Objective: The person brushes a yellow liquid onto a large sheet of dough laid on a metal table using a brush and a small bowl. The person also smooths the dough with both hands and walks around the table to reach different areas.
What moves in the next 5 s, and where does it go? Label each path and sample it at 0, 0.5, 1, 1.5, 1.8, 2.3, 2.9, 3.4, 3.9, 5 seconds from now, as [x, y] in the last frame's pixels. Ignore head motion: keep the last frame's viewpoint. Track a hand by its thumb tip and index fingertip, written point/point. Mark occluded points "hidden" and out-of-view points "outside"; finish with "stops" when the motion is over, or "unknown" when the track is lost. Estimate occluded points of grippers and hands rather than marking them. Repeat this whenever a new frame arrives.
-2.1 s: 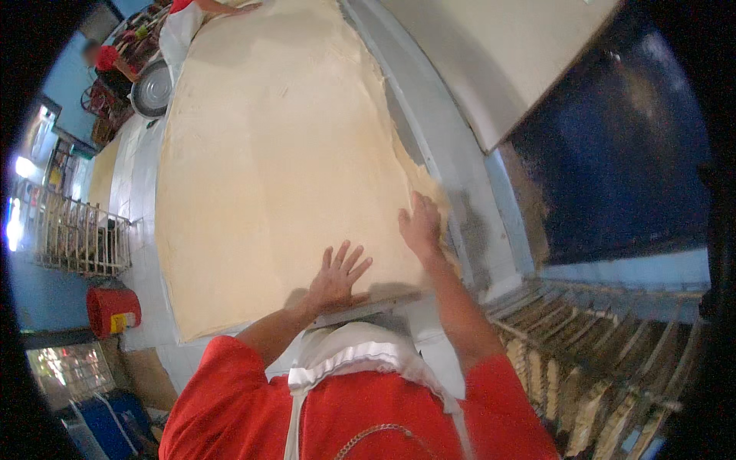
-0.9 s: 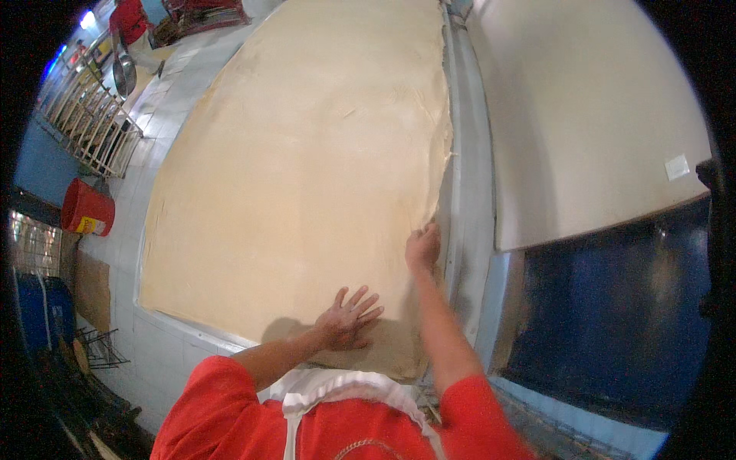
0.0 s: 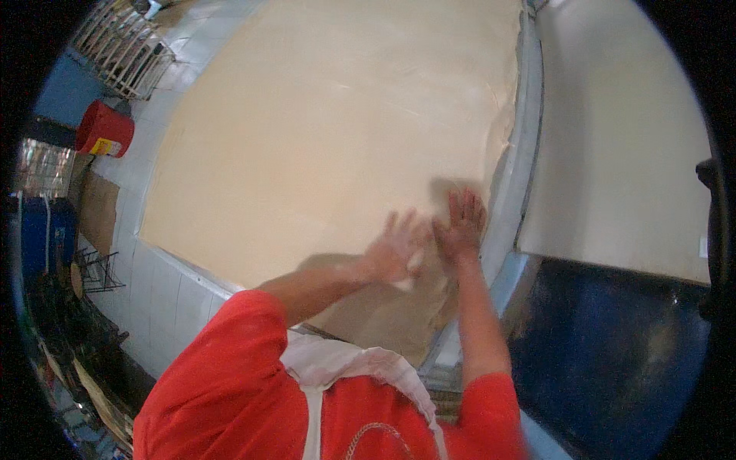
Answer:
left hand: [421, 277]/[431, 240] [328, 329]/[330, 301] [217, 333]/[208, 307] [187, 319]/[180, 299] [168, 295]/[167, 281] [148, 273]/[150, 264] [111, 172]/[115, 166] [152, 129]/[167, 122] [213, 88]/[226, 92] [249, 54]/[261, 53]
right hand: [438, 220]/[456, 193] [407, 287]/[422, 261] [365, 308]/[379, 283] [247, 278]/[251, 249] [201, 237]/[205, 207] [174, 189]/[180, 164] [174, 156]/[185, 147] [211, 102]/[217, 101] [231, 109]/[253, 107] [239, 66]/[261, 60]

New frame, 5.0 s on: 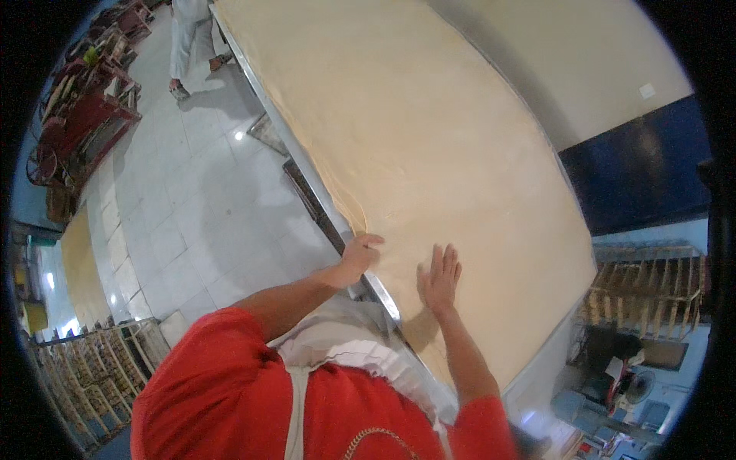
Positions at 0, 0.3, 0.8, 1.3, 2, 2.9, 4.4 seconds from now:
left hand: [380, 255]/[384, 242] [383, 217]/[385, 204] [346, 189]/[343, 177] [333, 149]/[332, 138] [316, 136]/[322, 110] [176, 214]/[169, 212] [124, 182]/[128, 187]

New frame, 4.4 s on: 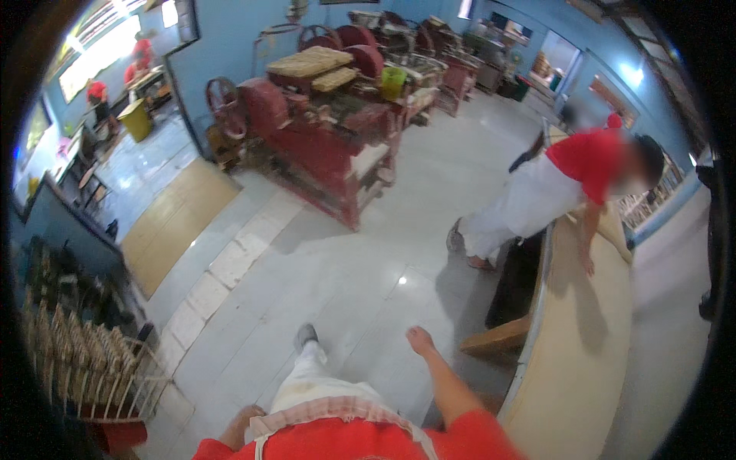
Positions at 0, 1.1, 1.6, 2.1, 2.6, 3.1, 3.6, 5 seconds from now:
green plastic pitcher: [393, 83] [393, 83] [393, 83] [400, 85] [431, 113] [466, 223] [465, 408] hidden
yellow brush with black handle tip: hidden hidden hidden [391, 87] [425, 113] [467, 211] [466, 401] hidden
left hand: [266, 404]/[265, 403] [361, 139]/[356, 128] [365, 142]/[354, 132] [364, 142]/[355, 132] [391, 118]/[392, 113] [458, 202]/[467, 203] [461, 394]/[472, 396] unknown
right hand: [409, 334]/[409, 335] [425, 201]/[426, 202] [397, 73]/[398, 69] [411, 89]/[411, 92] [437, 127]/[437, 131] [461, 244]/[459, 255] [444, 422]/[433, 427] unknown

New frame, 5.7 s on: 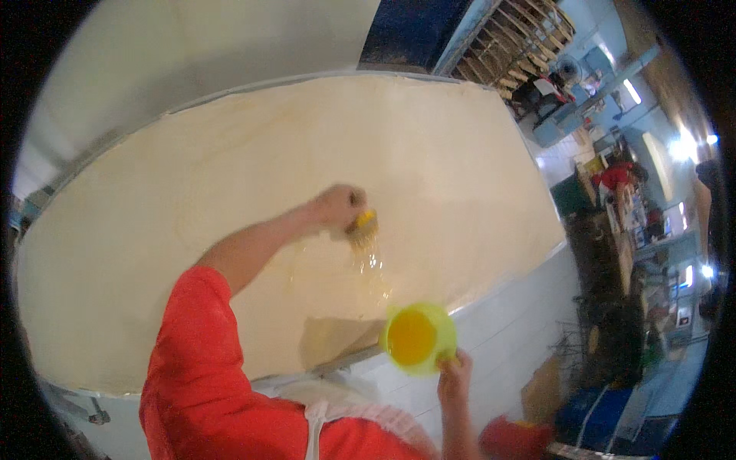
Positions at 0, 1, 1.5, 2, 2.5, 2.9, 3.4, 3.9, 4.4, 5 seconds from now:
green plastic pitcher: [419, 338] [403, 291] [404, 328] [427, 350] [455, 369] [457, 384] [395, 418] [247, 435] [150, 399] [145, 343]
yellow brush with black handle tip: [362, 220] [367, 166] [141, 206] [335, 269] [305, 269] [290, 313] [288, 370] outside [113, 418] [69, 286]
left hand: [364, 207]/[359, 209] [367, 169]/[365, 166] [140, 198]/[138, 200] [334, 276]/[333, 269] [308, 269]/[303, 263] [285, 317]/[275, 313] [289, 372]/[282, 367] outside [98, 415]/[105, 418] [61, 286]/[65, 290]
right hand: [442, 360]/[440, 357] [436, 309]/[440, 295] [439, 345]/[441, 326] [461, 370]/[464, 351] [480, 390]/[487, 376] [482, 398]/[481, 387] [428, 426]/[423, 419] [274, 446]/[268, 430] [164, 399]/[170, 399] [155, 359]/[160, 352]

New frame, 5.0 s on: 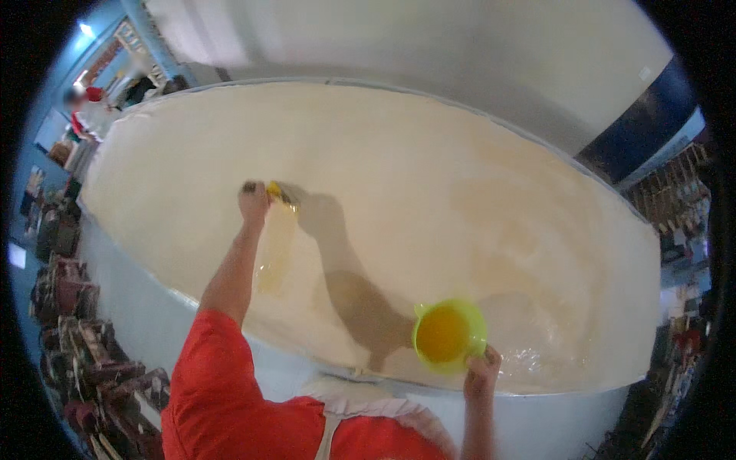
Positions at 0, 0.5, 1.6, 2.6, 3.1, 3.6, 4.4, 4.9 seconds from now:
green plastic pitcher: [449, 335] [460, 333] [441, 373] [438, 418] [432, 430] [437, 425] [430, 402] [431, 382]
yellow brush with black handle tip: [276, 192] [431, 103] [444, 229] [253, 231] [421, 365] [262, 261] [421, 192] [402, 126]
left hand: [261, 183]/[264, 190] [434, 102]/[430, 94] [445, 226]/[443, 224] [249, 219]/[242, 217] [410, 355]/[410, 349] [259, 250]/[254, 246] [424, 194]/[427, 190] [402, 127]/[405, 113]
right hand: [468, 357]/[471, 351] [476, 353]/[480, 349] [452, 401]/[459, 393] [446, 443]/[448, 440] [442, 452]/[445, 447] [446, 446]/[449, 444] [428, 432]/[440, 425] [434, 411]/[446, 408]

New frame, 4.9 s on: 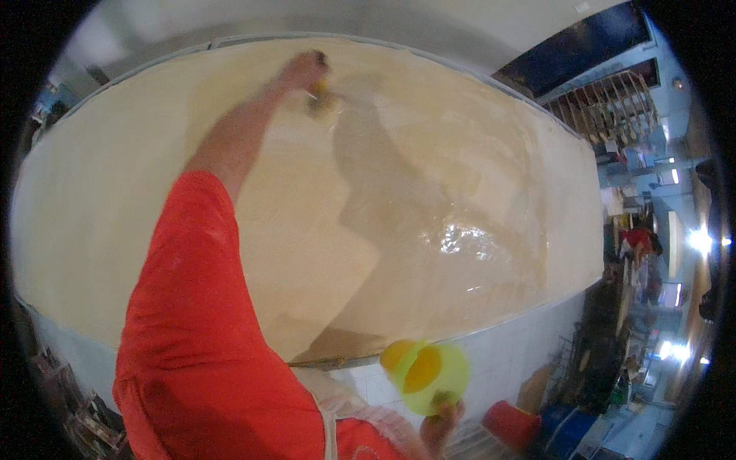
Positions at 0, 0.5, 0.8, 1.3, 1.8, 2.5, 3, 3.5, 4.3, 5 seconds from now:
green plastic pitcher: [428, 375] [430, 365] [426, 346] [408, 335] [403, 370] [395, 362] [387, 347] [377, 362] [310, 440] outside
yellow brush with black handle tip: [319, 89] [446, 179] [212, 87] [180, 319] [264, 323] [210, 74] [239, 47] [181, 187] outside outside
left hand: [320, 89]/[320, 71] [454, 164]/[452, 162] [202, 69]/[195, 78] [165, 321]/[173, 327] [258, 326]/[253, 321] [207, 72]/[206, 69] [241, 33]/[235, 30] [168, 187]/[168, 196] outside outside
right hand: [442, 404]/[450, 393] [448, 396]/[454, 384] [447, 374]/[452, 362] [446, 354]/[437, 341] [432, 387]/[429, 369] [410, 397]/[425, 386] [407, 377]/[408, 368] [395, 393]/[406, 377] [338, 446]/[350, 444] outside

